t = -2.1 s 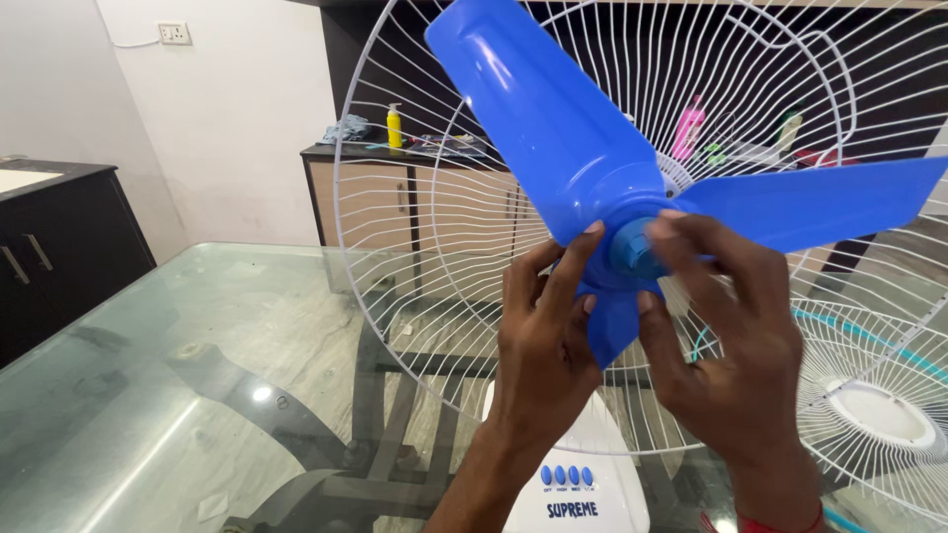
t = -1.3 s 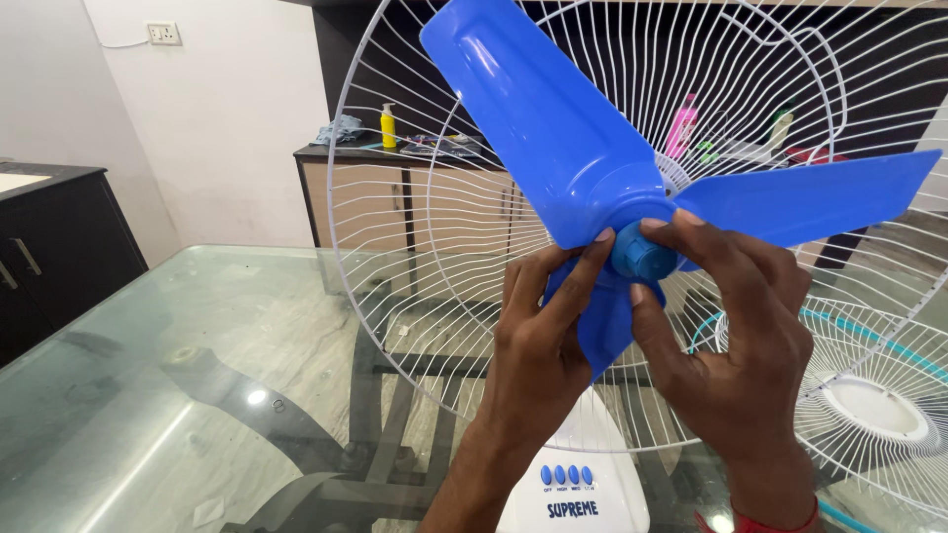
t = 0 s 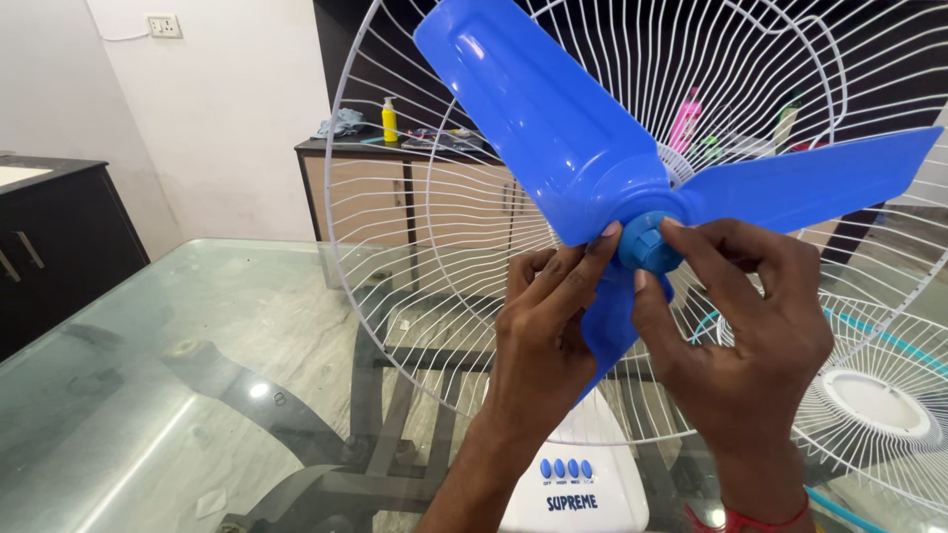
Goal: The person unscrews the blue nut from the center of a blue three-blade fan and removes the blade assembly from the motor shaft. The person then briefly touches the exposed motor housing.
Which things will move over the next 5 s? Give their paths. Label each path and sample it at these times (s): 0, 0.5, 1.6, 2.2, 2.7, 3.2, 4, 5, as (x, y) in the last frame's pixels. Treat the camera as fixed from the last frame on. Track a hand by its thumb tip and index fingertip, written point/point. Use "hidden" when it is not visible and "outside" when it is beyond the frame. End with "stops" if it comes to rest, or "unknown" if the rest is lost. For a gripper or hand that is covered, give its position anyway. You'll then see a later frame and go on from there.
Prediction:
left hand: (619, 307)/(613, 229) (613, 313)/(610, 233) (617, 315)/(612, 234) (616, 311)/(612, 234) (608, 307)/(607, 228) (608, 308)/(609, 226) (612, 311)/(609, 228) (591, 295)/(597, 236)
right hand: (643, 275)/(674, 226) (641, 291)/(678, 239) (645, 285)/(687, 239) (646, 284)/(679, 250) (647, 276)/(689, 234) (644, 288)/(700, 246) (650, 278)/(675, 250) (657, 269)/(709, 255)

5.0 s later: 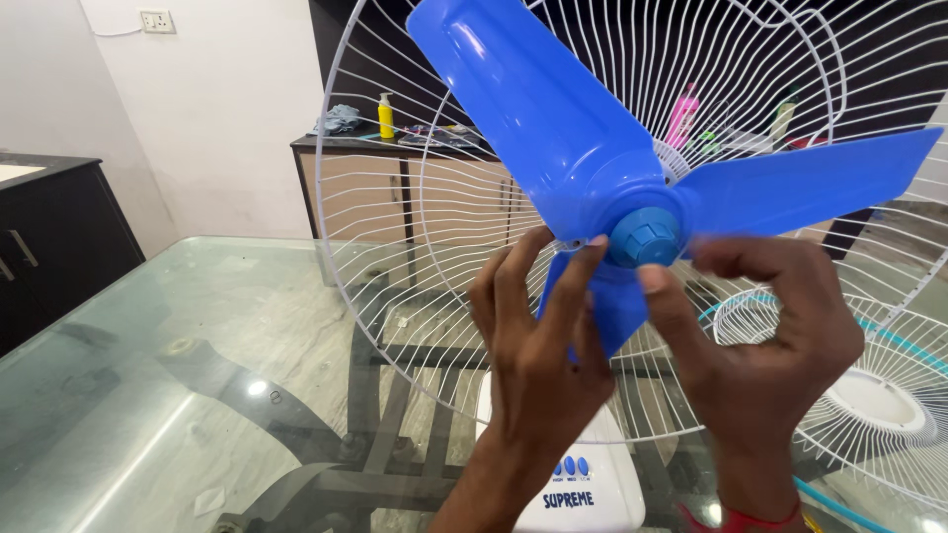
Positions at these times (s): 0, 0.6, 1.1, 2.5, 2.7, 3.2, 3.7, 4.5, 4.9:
left hand: (588, 293)/(594, 234) (626, 324)/(624, 253) (626, 344)/(604, 253) (614, 339)/(625, 235) (615, 332)/(594, 228) (618, 336)/(585, 224) (611, 335)/(606, 220) (617, 326)/(595, 237) (614, 335)/(574, 213)
right hand: (653, 267)/(705, 253) (679, 304)/(694, 243) (676, 299)/(686, 263) (660, 301)/(672, 250) (682, 301)/(705, 226) (674, 303)/(669, 265) (657, 292)/(671, 253) (646, 316)/(662, 220) (656, 301)/(683, 241)

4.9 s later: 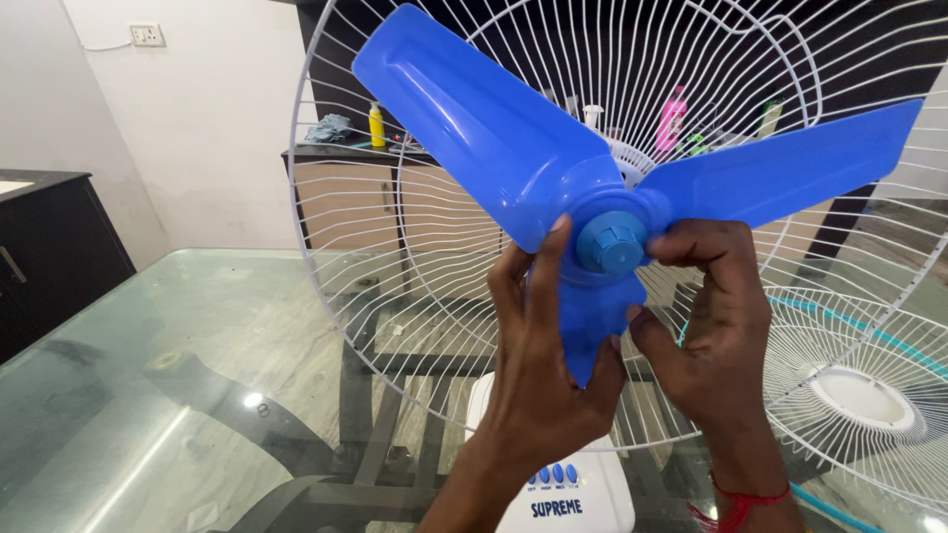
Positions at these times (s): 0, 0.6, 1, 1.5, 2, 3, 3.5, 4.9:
left hand: (597, 347)/(553, 226) (600, 341)/(559, 235) (596, 356)/(574, 226) (598, 348)/(575, 229) (598, 334)/(577, 232) (599, 334)/(572, 245) (598, 339)/(572, 246) (592, 323)/(579, 237)
right hand: (638, 312)/(662, 252) (648, 306)/(674, 243) (645, 307)/(654, 261) (649, 314)/(655, 251) (644, 315)/(653, 230) (645, 323)/(649, 232) (640, 314)/(671, 227) (609, 266)/(707, 227)

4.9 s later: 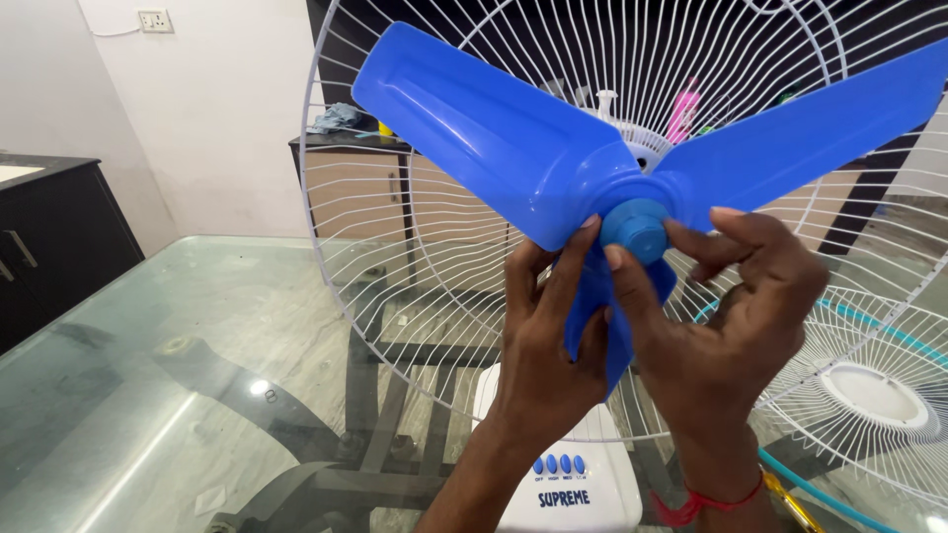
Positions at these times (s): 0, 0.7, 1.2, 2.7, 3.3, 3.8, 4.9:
right hand: (620, 252)/(722, 211) (621, 269)/(668, 229) (625, 264)/(683, 219) (614, 256)/(659, 219) (616, 260)/(662, 232) (616, 262)/(644, 225) (612, 259)/(664, 230)

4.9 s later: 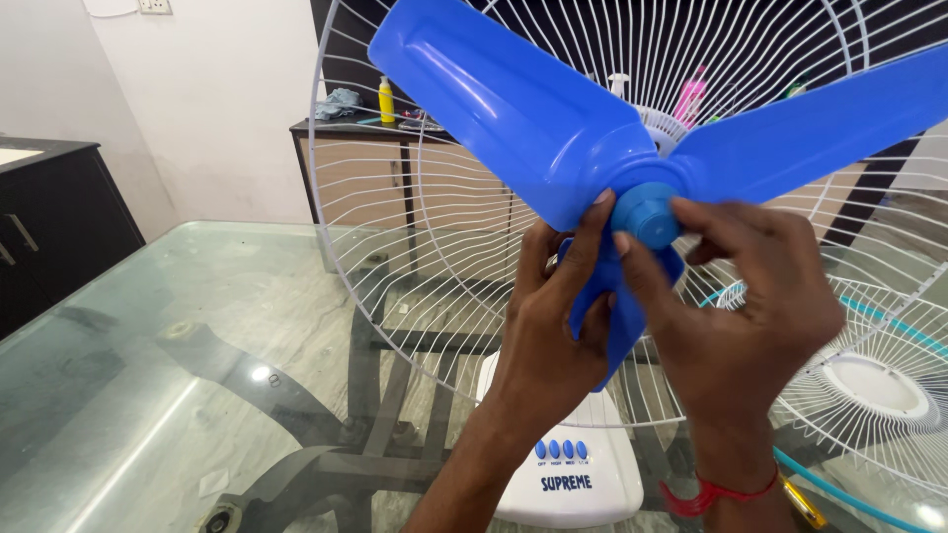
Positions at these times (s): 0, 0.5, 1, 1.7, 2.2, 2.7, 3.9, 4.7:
blue plastic fan nut: (647, 216) (650, 212) (644, 215) (655, 219) (672, 220) (663, 227) (652, 212) (641, 234)
blue three-blade fan propeller: (637, 200) (640, 196) (634, 197) (646, 205) (658, 208) (649, 211) (641, 204) (634, 219)
left hand: (605, 294)/(607, 191) (606, 298)/(608, 192) (599, 298)/(603, 189) (615, 303)/(616, 194) (618, 315)/(625, 204) (640, 307)/(616, 204) (595, 266)/(552, 273) (594, 267)/(548, 264)
right hand: (626, 239)/(682, 209) (637, 248)/(748, 219) (625, 240)/(713, 176) (660, 255)/(694, 215) (658, 222)/(728, 270) (643, 268)/(666, 187) (615, 217)/(691, 257) (625, 273)/(693, 211)

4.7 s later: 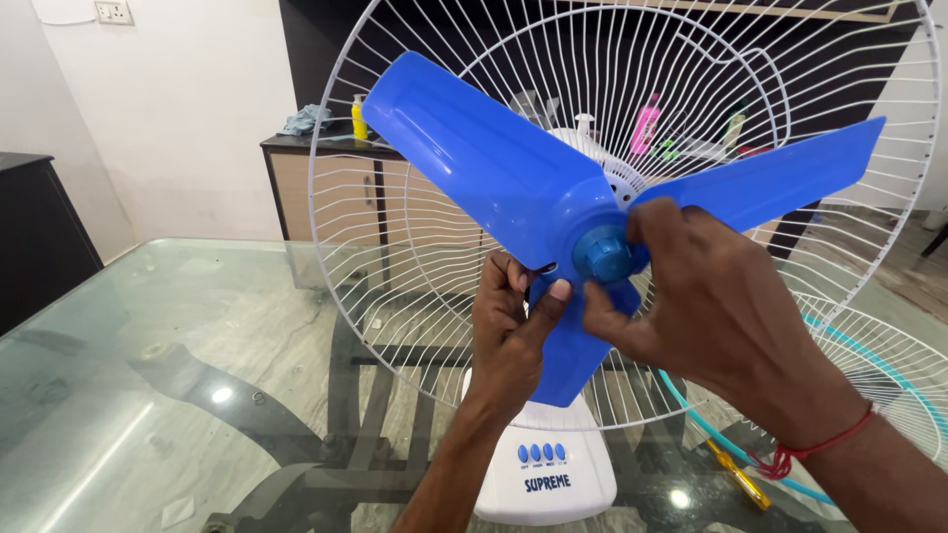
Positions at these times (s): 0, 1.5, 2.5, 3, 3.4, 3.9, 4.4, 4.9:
blue plastic fan nut: (603, 256) (604, 254) (602, 257) (603, 258) (610, 259) (621, 255) (611, 252) (622, 247)
left hand: (565, 284)/(525, 282) (565, 285)/(526, 286) (577, 303)/(539, 225) (578, 306)/(546, 234) (590, 288)/(564, 244) (594, 295)/(569, 237) (586, 283)/(548, 235) (572, 278)/(496, 228)
right hand: (590, 290)/(644, 237) (578, 284)/(652, 283) (586, 292)/(640, 264) (583, 285)/(636, 261) (593, 294)/(659, 285) (599, 263)/(659, 290) (623, 241)/(654, 274) (597, 260)/(656, 267)

